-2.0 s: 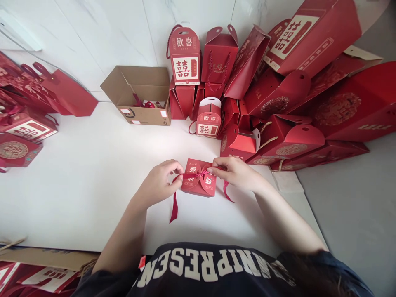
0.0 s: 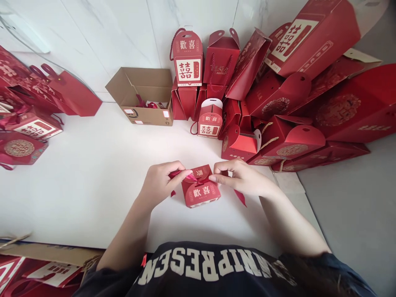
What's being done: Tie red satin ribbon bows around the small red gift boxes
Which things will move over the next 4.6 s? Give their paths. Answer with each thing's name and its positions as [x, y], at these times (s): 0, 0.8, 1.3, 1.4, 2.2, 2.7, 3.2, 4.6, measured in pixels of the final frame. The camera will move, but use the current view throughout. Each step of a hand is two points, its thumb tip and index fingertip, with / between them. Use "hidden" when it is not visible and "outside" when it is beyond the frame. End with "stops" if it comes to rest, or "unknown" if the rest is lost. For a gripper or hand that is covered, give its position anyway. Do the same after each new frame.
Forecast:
small red gift box: [200, 186] [194, 191] [198, 171] [198, 171] [198, 173] [201, 178] stops
red satin ribbon: [199, 181] [193, 186] [198, 168] [198, 168] [198, 171] [199, 175] stops
left hand: [188, 172]/[182, 180] [189, 180]/[189, 186] [186, 168]/[179, 178] [185, 167]/[176, 178] [190, 175]/[182, 187] [190, 173]/[178, 183] [196, 175]/[179, 183] [189, 174]/[182, 185]
right hand: [212, 178]/[220, 185] [208, 175]/[215, 182] [216, 167]/[224, 173] [216, 166]/[223, 172] [212, 168]/[218, 173] [210, 180]/[208, 182] [212, 171]/[217, 176] [208, 171]/[217, 172]

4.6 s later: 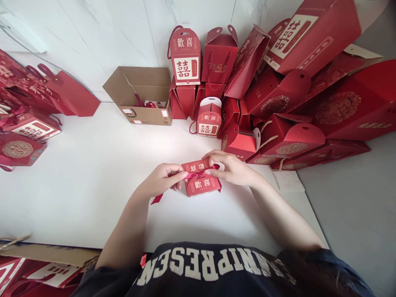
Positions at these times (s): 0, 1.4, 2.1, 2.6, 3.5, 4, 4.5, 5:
left hand: [188, 174]/[181, 185] [198, 173]/[202, 176] [200, 177]/[204, 173] [200, 172]/[203, 175] [198, 173]/[190, 173] [197, 169]/[197, 172] [197, 168]/[197, 172] [199, 177]/[201, 172]
right hand: [207, 171]/[216, 171] [210, 168]/[215, 172] [206, 175]/[194, 172] [203, 176]/[199, 165] [203, 174]/[202, 170] [204, 173]/[204, 175] [203, 178]/[202, 179] [207, 175]/[202, 180]

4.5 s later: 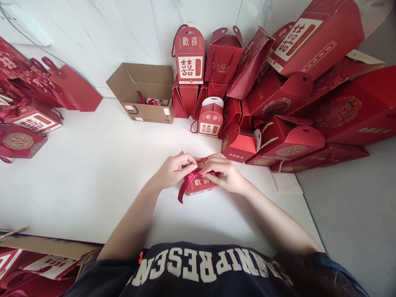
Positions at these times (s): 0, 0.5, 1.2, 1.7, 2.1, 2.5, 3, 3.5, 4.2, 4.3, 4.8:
left hand: [197, 166]/[197, 170] [199, 175]/[200, 170] [195, 170]/[198, 174] [194, 171]/[198, 174] [193, 169]/[191, 170] [194, 169]/[191, 174] [186, 175]/[184, 179] [180, 187]/[177, 186] [191, 167]/[194, 167] [193, 171]/[197, 171] [192, 171]/[196, 170]
right hand: [202, 176]/[201, 177] [206, 173]/[202, 179] [207, 173]/[206, 175] [202, 171]/[201, 170] [204, 172]/[203, 171] [205, 173]/[205, 172] [215, 171]/[216, 170] [217, 160]/[213, 163] [206, 171]/[201, 153] [208, 168]/[203, 143] [201, 162]/[194, 162]

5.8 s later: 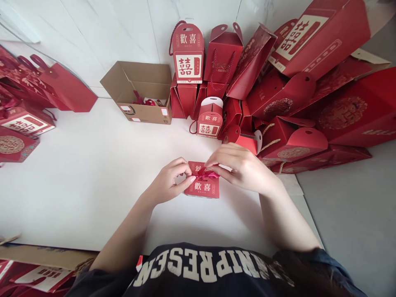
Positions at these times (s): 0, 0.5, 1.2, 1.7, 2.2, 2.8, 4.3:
red satin ribbon: [202, 174] [202, 184] [204, 185] [204, 185] [203, 185] [205, 179] [198, 179]
left hand: [192, 177]/[188, 182] [192, 175]/[188, 181] [193, 177]/[193, 183] [196, 179]/[189, 185] [196, 178]/[193, 187] [195, 172]/[190, 183] [194, 169]/[198, 176]
right hand: [213, 167]/[208, 170] [221, 208]/[220, 218] [215, 181]/[211, 178] [213, 187]/[213, 183] [209, 184]/[210, 187] [210, 172]/[217, 176] [191, 221]/[191, 217]

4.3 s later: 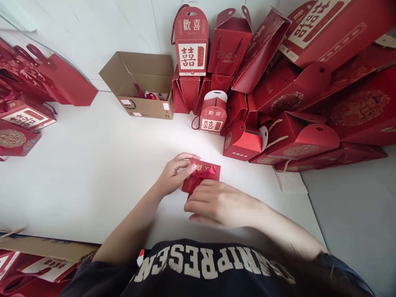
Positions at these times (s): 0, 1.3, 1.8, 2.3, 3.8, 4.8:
left hand: [195, 166]/[199, 172] [200, 185]/[204, 171] [201, 186]/[204, 171] [200, 184]/[204, 171] [200, 183]/[205, 171] [193, 165]/[185, 178]
right hand: [191, 219]/[192, 214] [214, 162]/[215, 165] [216, 172]/[217, 172] [208, 177]/[212, 182] [210, 174]/[214, 177] [221, 184]/[229, 192]

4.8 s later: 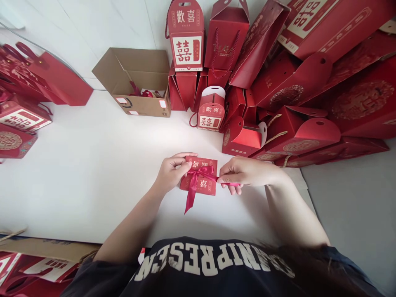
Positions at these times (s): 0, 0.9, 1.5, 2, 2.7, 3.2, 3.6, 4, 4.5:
small red gift box: [199, 176] [196, 179] [198, 177] [198, 176] [197, 171] [197, 171] [201, 166] [200, 167] [204, 172]
red satin ribbon: [199, 172] [196, 174] [198, 173] [198, 172] [197, 168] [196, 168] [200, 162] [202, 163] [204, 169]
left hand: [191, 163]/[183, 177] [190, 165]/[185, 174] [191, 166]/[189, 177] [189, 165]/[190, 173] [187, 158]/[182, 171] [183, 174]/[174, 188] [189, 173]/[184, 187] [195, 172]/[193, 184] [193, 185]/[187, 193]
right hand: [219, 182]/[228, 190] [212, 168]/[210, 169] [206, 163]/[208, 173] [207, 167]/[211, 177] [208, 163]/[214, 174] [207, 165]/[209, 172] [211, 158]/[210, 165] [211, 159]/[209, 167] [209, 157]/[218, 168]

